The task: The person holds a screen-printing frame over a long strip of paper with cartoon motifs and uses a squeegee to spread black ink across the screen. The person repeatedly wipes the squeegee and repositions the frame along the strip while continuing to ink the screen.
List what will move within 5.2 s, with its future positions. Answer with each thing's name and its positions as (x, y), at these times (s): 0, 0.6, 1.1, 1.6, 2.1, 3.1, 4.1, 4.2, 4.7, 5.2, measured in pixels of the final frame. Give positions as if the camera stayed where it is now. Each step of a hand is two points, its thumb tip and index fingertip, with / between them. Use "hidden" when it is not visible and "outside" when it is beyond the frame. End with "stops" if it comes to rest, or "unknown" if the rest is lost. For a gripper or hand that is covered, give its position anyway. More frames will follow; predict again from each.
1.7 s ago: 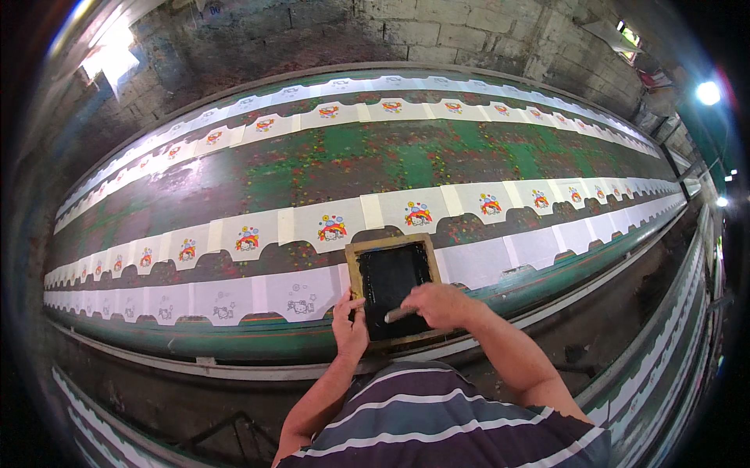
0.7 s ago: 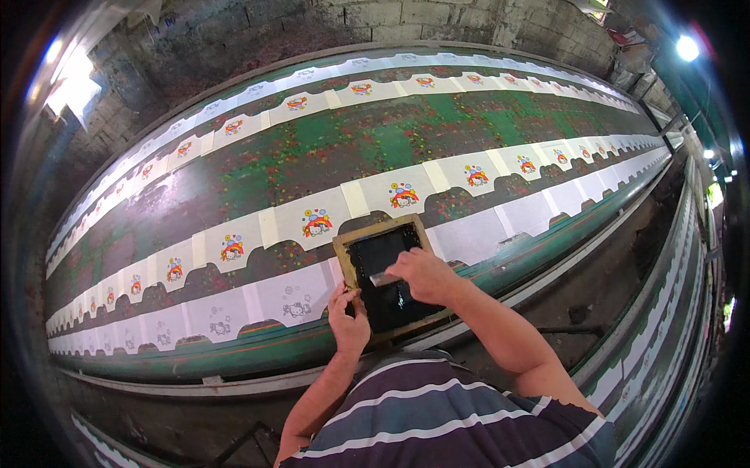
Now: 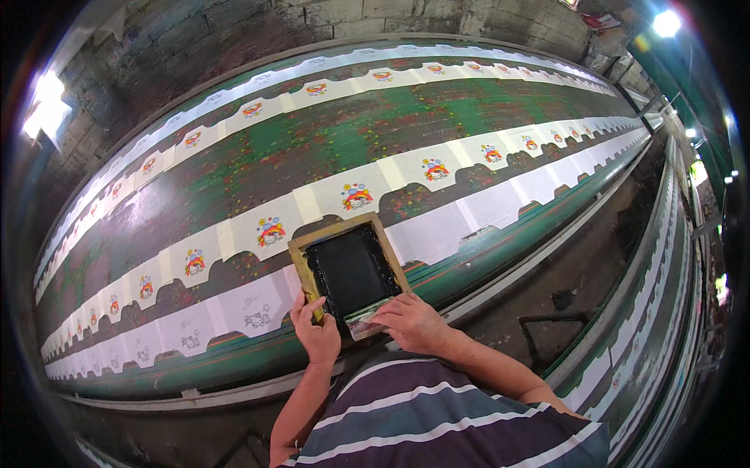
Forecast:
wooden screen-printing frame: (350, 276) (429, 245) (430, 244) (430, 248) (429, 248) (459, 228) (493, 215) stops
small squeegee: (369, 323) (451, 286) (451, 281) (428, 235) (422, 233) (480, 266) (513, 248) (511, 247) (485, 197) (495, 221)
left hand: (326, 317)/(324, 299) (402, 283)/(402, 269) (403, 283)/(401, 269) (407, 284)/(406, 271) (408, 285)/(407, 272) (435, 268)/(436, 255) (473, 249)/(474, 237) stops
right hand: (392, 328)/(374, 320) (471, 296)/(460, 287) (468, 287)/(456, 280) (446, 233)/(433, 233) (441, 235)/(424, 231) (498, 272)/(490, 261) (527, 251)/(517, 246) (526, 247)/(516, 244) (501, 197)/(488, 195) (511, 222)/(496, 218)

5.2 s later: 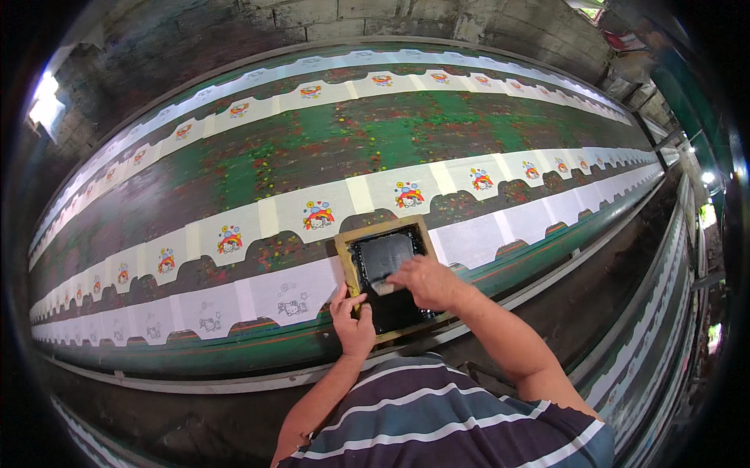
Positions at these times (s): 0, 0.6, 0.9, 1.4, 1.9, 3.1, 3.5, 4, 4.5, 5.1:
wooden screen-printing frame: (393, 278) (395, 269) (444, 255) (468, 250) (464, 253) (464, 252) (471, 248) (521, 229) (527, 228) (534, 226)
small squeegee: (389, 284) (408, 316) (458, 298) (483, 288) (481, 282) (477, 286) (487, 287) (536, 263) (543, 260) (542, 255)
left hand: (366, 307)/(365, 297) (365, 310)/(366, 296) (414, 294)/(416, 283) (441, 285)/(443, 273) (443, 284)/(443, 272) (440, 281)/(441, 270) (441, 283)/(443, 268) (498, 260)/(502, 247) (501, 258)/(504, 248) (552, 250)/(546, 239)
right hand: (412, 288)/(392, 280) (428, 324)/(418, 312) (475, 306)/(469, 295) (499, 295)/(491, 286) (498, 278)/(486, 276) (493, 291)/(480, 283) (502, 291)/(496, 281) (550, 268)/(544, 261) (557, 264)/(550, 257) (557, 258)/(549, 249)

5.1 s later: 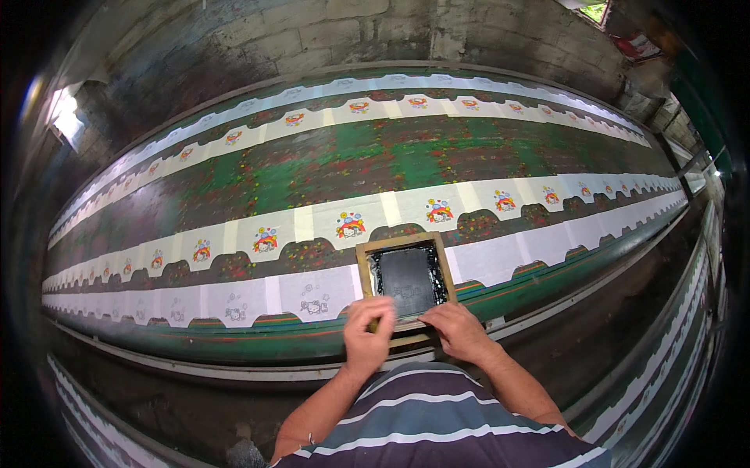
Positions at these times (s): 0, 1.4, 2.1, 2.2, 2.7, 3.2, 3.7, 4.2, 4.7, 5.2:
wooden screen-printing frame: (407, 285) (406, 294) (407, 292) (406, 291) (406, 289) (416, 282) (480, 269) (487, 269) stops
small squeegee: (411, 323) (423, 311) (398, 255) (397, 257) (407, 323) (419, 327) (489, 308) (497, 311) (485, 274) (482, 259)
left hand: (400, 324)/(394, 308) (371, 307)/(357, 293) (373, 310)/(369, 293) (372, 310)/(370, 294) (375, 312)/(372, 295) (383, 315)/(386, 300) (451, 300)/(455, 285) (459, 298)/(461, 286) stops
right hand: (440, 330)/(424, 318) (444, 313)/(427, 308) (420, 261)/(405, 253) (420, 266)/(404, 258) (428, 328)/(412, 320) (440, 337)/(431, 324) (507, 318)/(500, 307) (511, 315)/(503, 307) (504, 273)/(491, 272) (502, 260)/(486, 255)

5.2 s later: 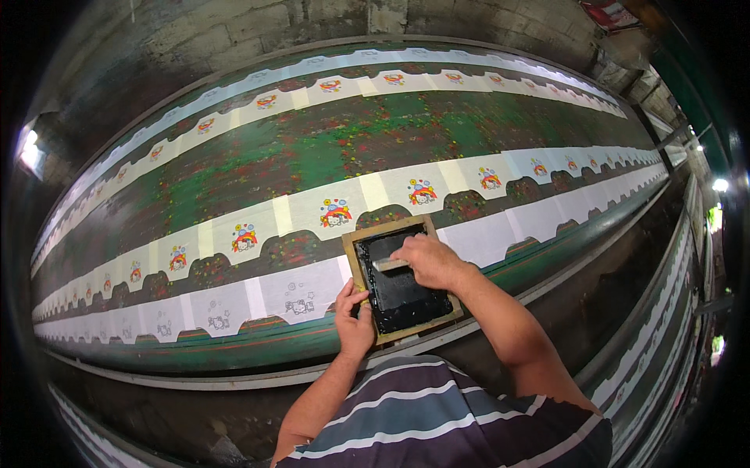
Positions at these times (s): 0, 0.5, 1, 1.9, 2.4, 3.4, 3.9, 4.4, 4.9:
wooden screen-printing frame: (401, 278) (399, 274) (432, 261) (481, 247) (476, 251) (476, 250) (491, 242) (536, 226) (538, 226)
small squeegee: (391, 263) (402, 317) (443, 307) (494, 284) (485, 271) (489, 282) (504, 280) (548, 260) (550, 258)
left hand: (367, 305)/(368, 293) (371, 309)/(367, 291) (404, 301)/(408, 283) (453, 283)/(456, 268) (447, 276)/(447, 265) (449, 277)/(450, 263) (463, 280)/(468, 261) (516, 259)/(521, 243) (515, 258)/(520, 244)
right hand: (417, 264)/(397, 259) (424, 324)/(409, 315) (465, 317)/(456, 302) (510, 290)/(502, 282) (503, 268)/(493, 267) (504, 286)/(490, 281) (519, 289)/(512, 278) (560, 265)/(554, 258) (560, 262)/(554, 254)

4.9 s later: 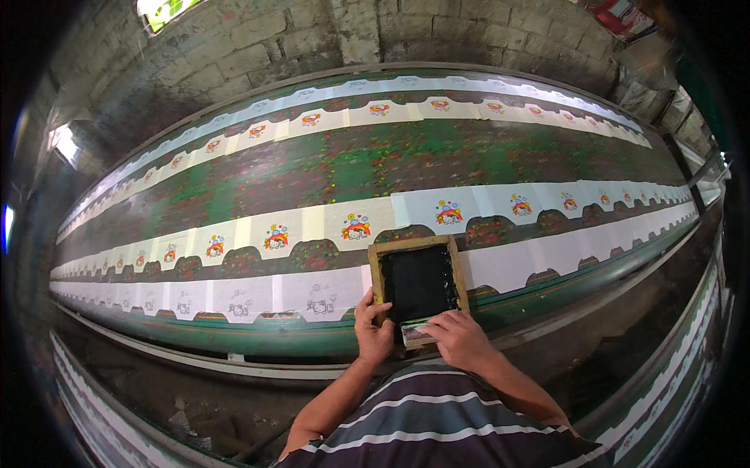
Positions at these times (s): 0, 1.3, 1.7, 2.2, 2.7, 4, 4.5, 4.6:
wooden screen-printing frame: (418, 289) (421, 294) (420, 292) (417, 288) (480, 276) (500, 276) stops
small squeegee: (420, 333) (417, 272) (422, 331) (419, 336) (490, 321) (507, 293) (493, 250) (495, 262)
left hand: (386, 321)/(389, 306) (393, 322)/(396, 307) (394, 319)/(394, 305) (384, 321)/(388, 304) (447, 313)/(455, 298) (473, 301)/(476, 290) stops
right hand: (439, 341)/(426, 329) (438, 277)/(421, 270) (441, 335)/(425, 328) (436, 342)/(426, 330) (507, 328)/(500, 316) (524, 289)/(511, 287) (510, 255)/(496, 248) (513, 266)/(499, 260)

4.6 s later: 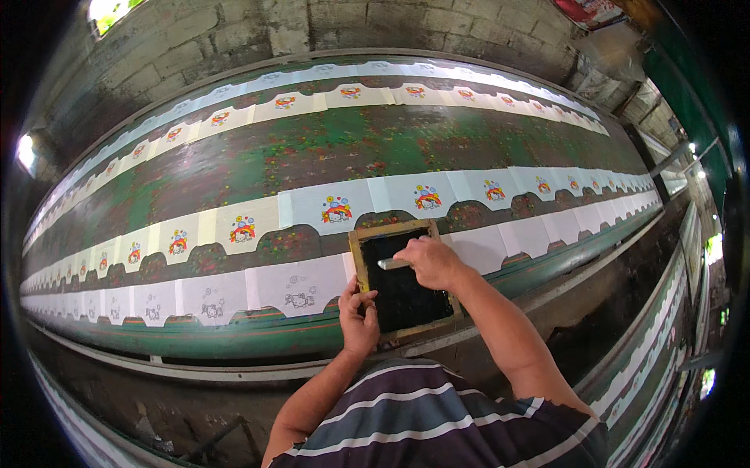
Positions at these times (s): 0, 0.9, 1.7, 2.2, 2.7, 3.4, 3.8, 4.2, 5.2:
wooden screen-printing frame: (403, 280) (412, 270) (475, 258) (472, 260) (475, 261) (473, 259) (491, 252) (524, 243) (523, 245)
small squeegee: (395, 262) (424, 314) (489, 296) (485, 290) (465, 229) (484, 294) (505, 291) (538, 280) (535, 257)
left hand: (371, 302)/(374, 295) (381, 310)/(385, 293) (448, 294)/(450, 277) (449, 289)/(452, 276) (447, 285)/(453, 275) (447, 290)/(454, 275) (462, 289)/(470, 273) (500, 276)/(506, 261) (504, 266)/(506, 258)
right hand: (416, 266)/(399, 259) (447, 323)/(435, 309) (506, 303)/(496, 293) (503, 287)/(487, 285) (482, 232)/(468, 227) (499, 298)/(487, 291) (517, 300)/(512, 285) (550, 288)/(545, 275) (547, 255)/(537, 252)

